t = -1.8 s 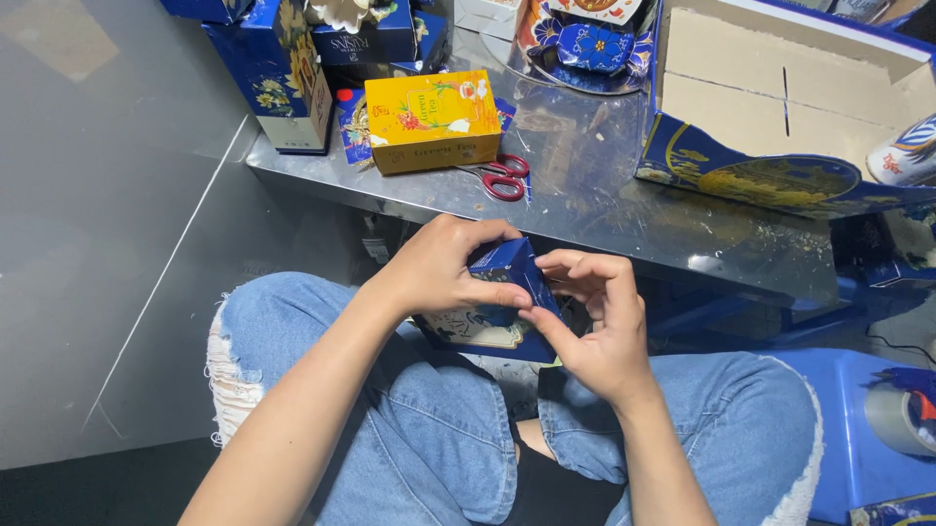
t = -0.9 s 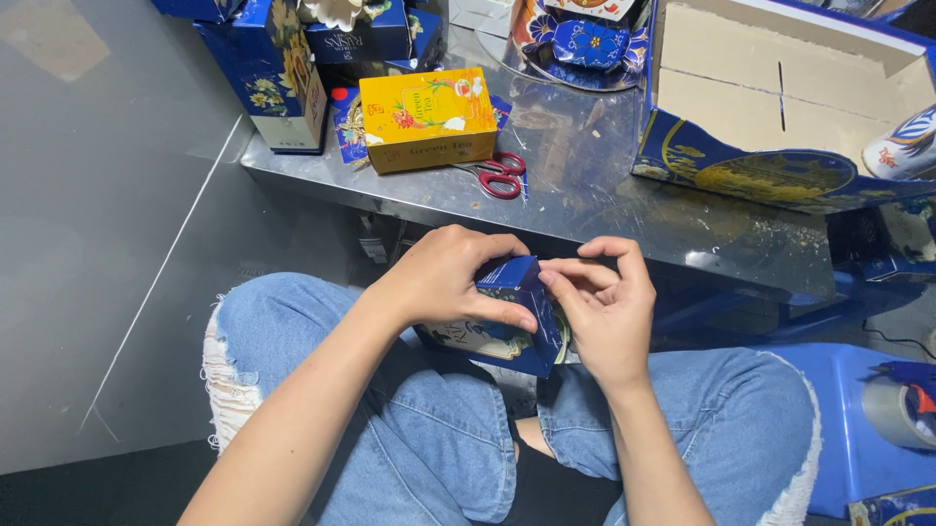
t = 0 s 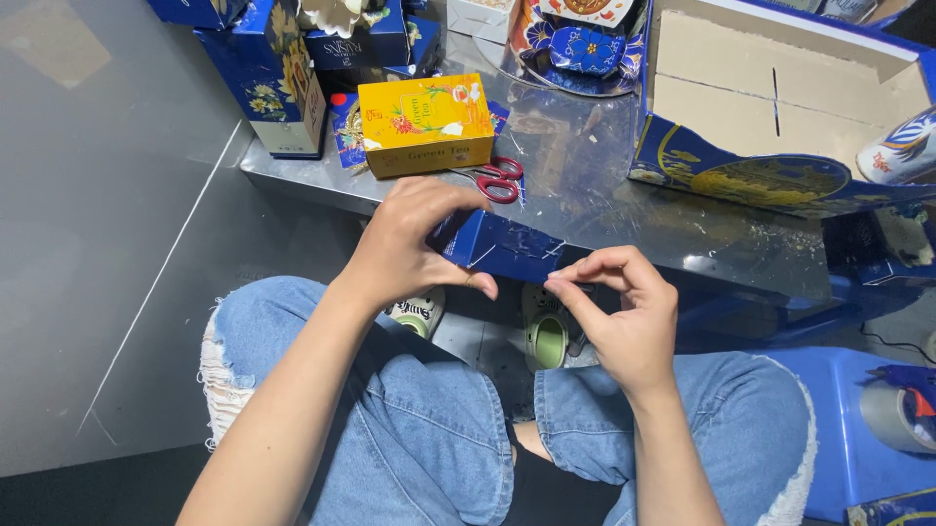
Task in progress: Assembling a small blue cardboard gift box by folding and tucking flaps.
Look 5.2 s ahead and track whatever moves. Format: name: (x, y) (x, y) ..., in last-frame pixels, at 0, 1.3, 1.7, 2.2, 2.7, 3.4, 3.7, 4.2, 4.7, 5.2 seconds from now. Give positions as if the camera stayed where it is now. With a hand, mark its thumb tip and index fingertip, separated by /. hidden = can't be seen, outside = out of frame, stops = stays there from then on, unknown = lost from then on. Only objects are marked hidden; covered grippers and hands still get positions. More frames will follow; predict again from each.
blue raisins gift box with peacock print: (494, 248) (475, 251) (477, 250) (474, 262) (512, 283) (486, 318) (489, 317) (514, 300) (508, 282) (507, 289)
left hand: (501, 299)/(493, 207) (504, 286)/(511, 224) (503, 288)/(500, 215) (505, 300)/(508, 232) (526, 314)/(513, 235) (532, 329)/(515, 266) (532, 328)/(515, 263) (525, 329)/(529, 253) (497, 326)/(501, 241) (513, 343)/(519, 259)
right hand: (546, 283)/(578, 277) (501, 283)/(524, 309) (508, 279)/(534, 301) (508, 285)/(540, 321) (578, 254)/(611, 270) (523, 288)/(542, 321) (528, 286)/(548, 323) (591, 255)/(623, 275) (562, 286)/(574, 275) (537, 270)/(537, 272)

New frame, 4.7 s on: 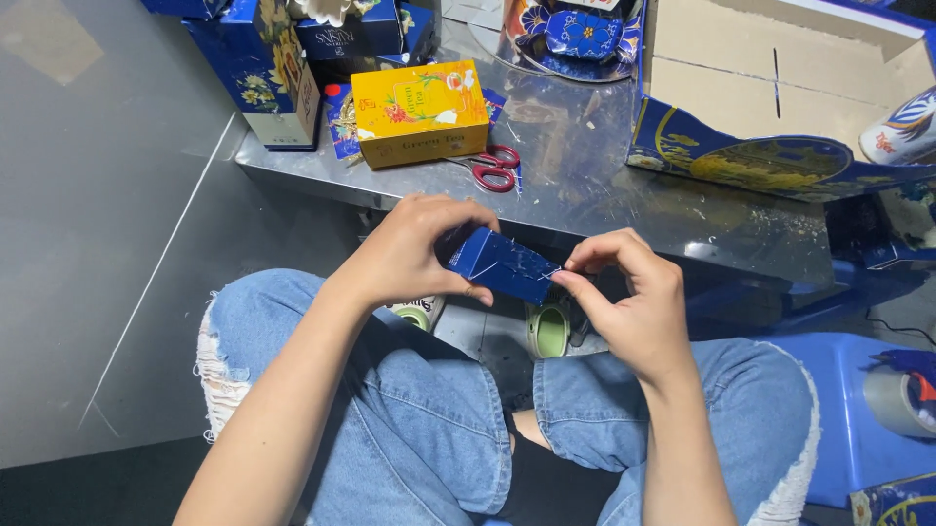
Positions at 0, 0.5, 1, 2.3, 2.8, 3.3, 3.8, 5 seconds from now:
blue raisins gift box with peacock print: (505, 269) (504, 277) (477, 228) (498, 294) (499, 301) (492, 293) (481, 277) (492, 259)
left hand: (494, 314)/(498, 228) (511, 330)/(516, 246) (467, 267)/(458, 182) (517, 349)/(520, 256) (519, 343)/(517, 251) (505, 340)/(505, 254) (493, 327)/(489, 236) (479, 294)/(482, 205)
right hand: (560, 273)/(572, 262) (535, 257)/(534, 259) (577, 252)/(572, 270) (526, 275)/(517, 259) (528, 271)/(518, 253) (509, 273)/(513, 254) (511, 255)/(500, 240) (541, 206)/(523, 227)

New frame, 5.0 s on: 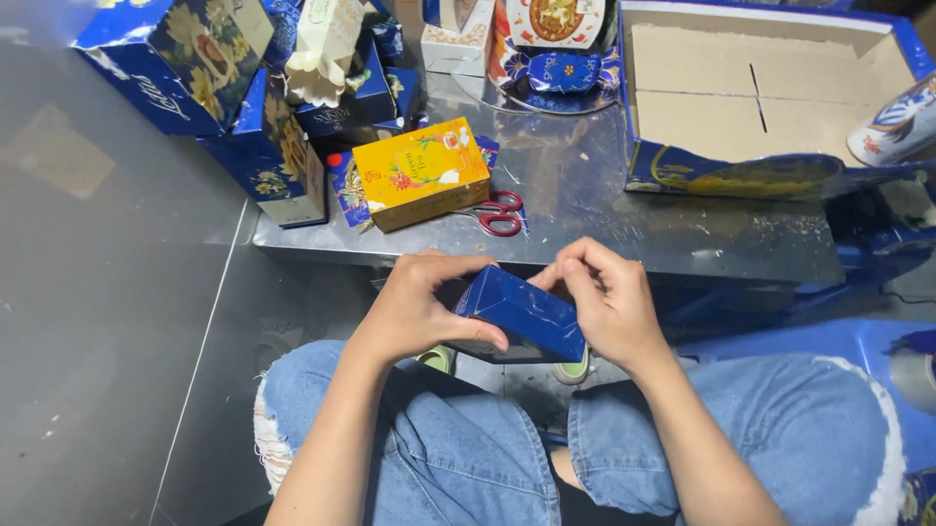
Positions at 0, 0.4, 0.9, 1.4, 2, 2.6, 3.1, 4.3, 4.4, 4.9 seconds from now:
blue raisins gift box with peacock print: (519, 317) (522, 295) (546, 293) (562, 273) (561, 293) (565, 285) (569, 277) (569, 279) (570, 280) (576, 286)
left hand: (512, 353)/(502, 264) (500, 333)/(486, 250) (561, 347)/(555, 287) (598, 354)/(575, 345) (554, 339)/(525, 297) (528, 295)/(514, 294) (529, 299)/(530, 303) (521, 285)/(496, 304) (521, 285)/(504, 311) (513, 287)/(505, 317)
right hand: (559, 258)/(543, 279) (594, 345)/(591, 257) (555, 321)/(566, 270) (568, 300)/(598, 257) (555, 324)/(581, 275) (565, 314)/(583, 276) (571, 317)/(581, 276) (580, 318)/(581, 290) (579, 319)/(582, 292) (585, 329)/(578, 303)

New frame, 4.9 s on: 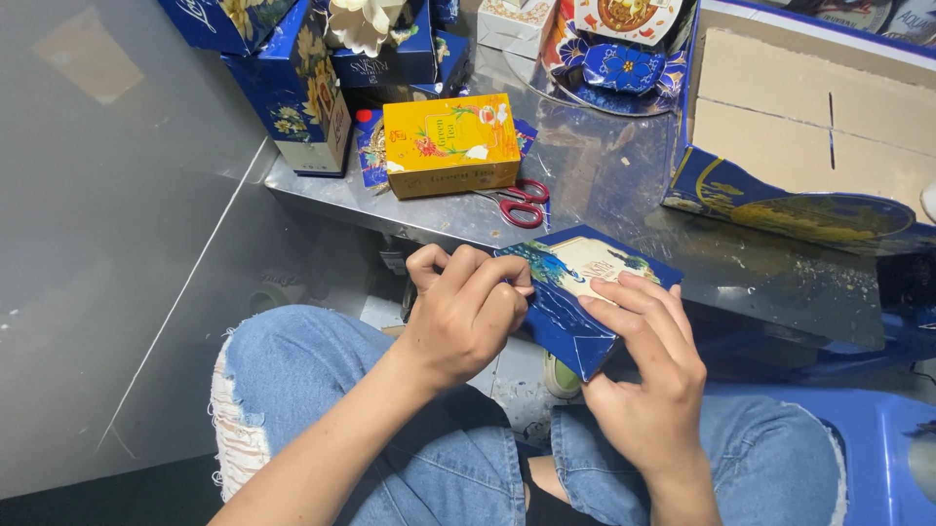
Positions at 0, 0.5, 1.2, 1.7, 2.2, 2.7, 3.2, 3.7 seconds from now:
blue raisins gift box with peacock print: (585, 292) (593, 283) (591, 269) (584, 276) (546, 321) (547, 313) (554, 288) (566, 292)
left hand: (517, 279)/(501, 310) (526, 283)/(504, 301) (519, 270)/(471, 294) (523, 282)/(493, 288) (516, 277)/(468, 290) (538, 388)/(536, 252) (482, 300)/(472, 257) (504, 311)/(485, 230)
right hand: (586, 340)/(583, 311) (590, 310)/(627, 280) (582, 318)/(585, 304) (581, 320)/(584, 299) (548, 347)/(574, 295) (552, 348)/(600, 264) (621, 330)/(665, 273) (624, 350)/(687, 315)

